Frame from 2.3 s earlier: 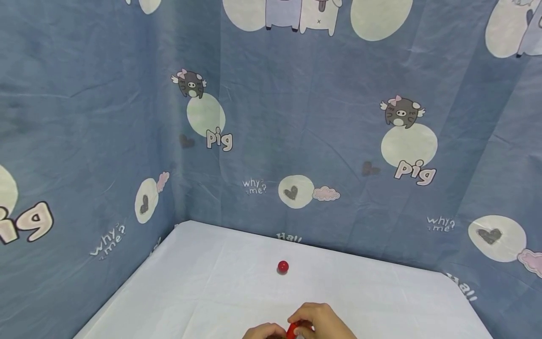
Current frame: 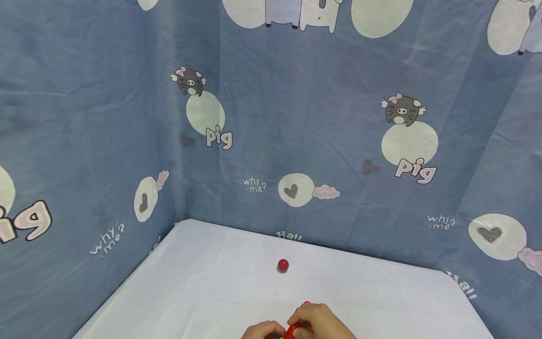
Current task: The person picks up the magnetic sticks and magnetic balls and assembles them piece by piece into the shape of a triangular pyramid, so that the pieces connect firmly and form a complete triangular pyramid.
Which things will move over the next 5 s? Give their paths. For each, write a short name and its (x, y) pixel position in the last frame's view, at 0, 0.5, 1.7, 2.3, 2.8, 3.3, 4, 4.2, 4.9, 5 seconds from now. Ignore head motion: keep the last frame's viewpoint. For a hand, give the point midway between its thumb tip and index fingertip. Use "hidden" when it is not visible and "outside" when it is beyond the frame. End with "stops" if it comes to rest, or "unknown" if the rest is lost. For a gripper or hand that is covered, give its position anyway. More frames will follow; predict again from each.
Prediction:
red magnetic stick: (307, 304) (307, 304) (307, 304) (307, 304) (307, 304) (307, 304) (307, 304) (296, 297) (297, 305) (297, 305)
right hand: (283, 327) (284, 328) (303, 324) (296, 325) (293, 326) (292, 323) (287, 297) (284, 298) (284, 304) (284, 304)

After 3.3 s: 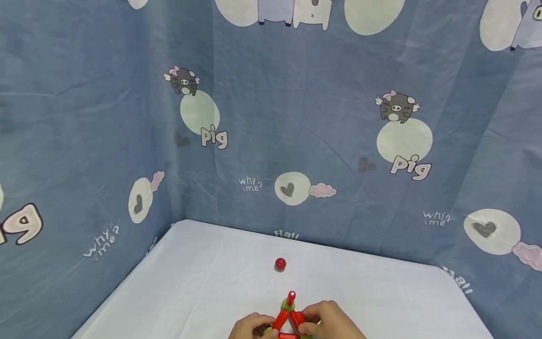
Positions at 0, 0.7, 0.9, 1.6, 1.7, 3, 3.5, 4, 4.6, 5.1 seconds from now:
right hand: (289, 322) (284, 296) (281, 297) (281, 303) (281, 303) (302, 287) (295, 282) (289, 277) (282, 272) (277, 268)

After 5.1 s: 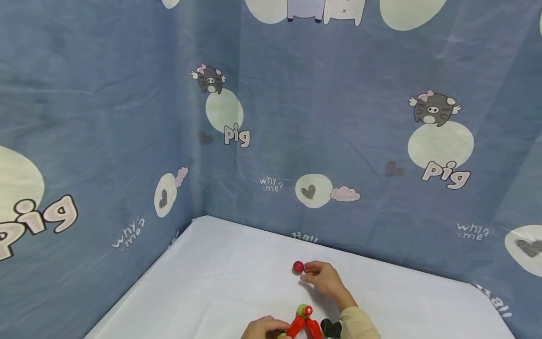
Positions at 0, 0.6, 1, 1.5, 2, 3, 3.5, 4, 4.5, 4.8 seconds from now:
red magnetic ball: (298, 267) (298, 267) (297, 266) (299, 265) (304, 265) (311, 270) (315, 282) (316, 291) (315, 298) (314, 299)
right hand: (295, 271) (291, 266) (289, 265) (292, 265) (295, 264) (301, 267) (305, 280) (306, 289) (304, 294) (303, 296)

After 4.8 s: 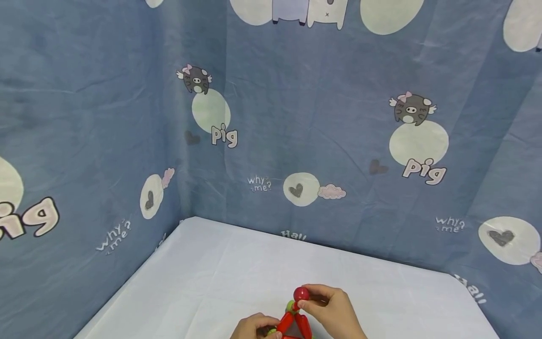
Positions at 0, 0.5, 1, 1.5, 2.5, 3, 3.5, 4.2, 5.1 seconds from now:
red magnetic ball: (302, 295) (299, 298) (299, 299) (298, 300) (297, 302) (296, 304) (294, 307) stops
right hand: (291, 292) (288, 297) (287, 298) (287, 300) (286, 302) (285, 304) (283, 306) (284, 306) (291, 325)

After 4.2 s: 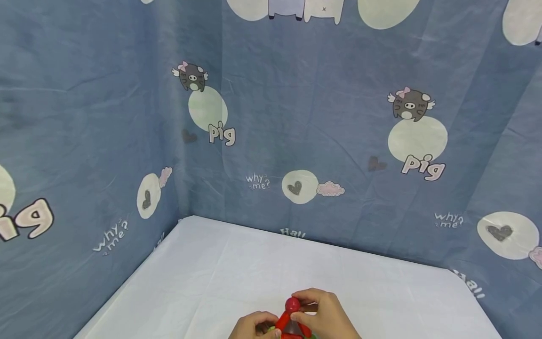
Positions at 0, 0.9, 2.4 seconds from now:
right hand: (283, 304) (290, 323) (290, 326)

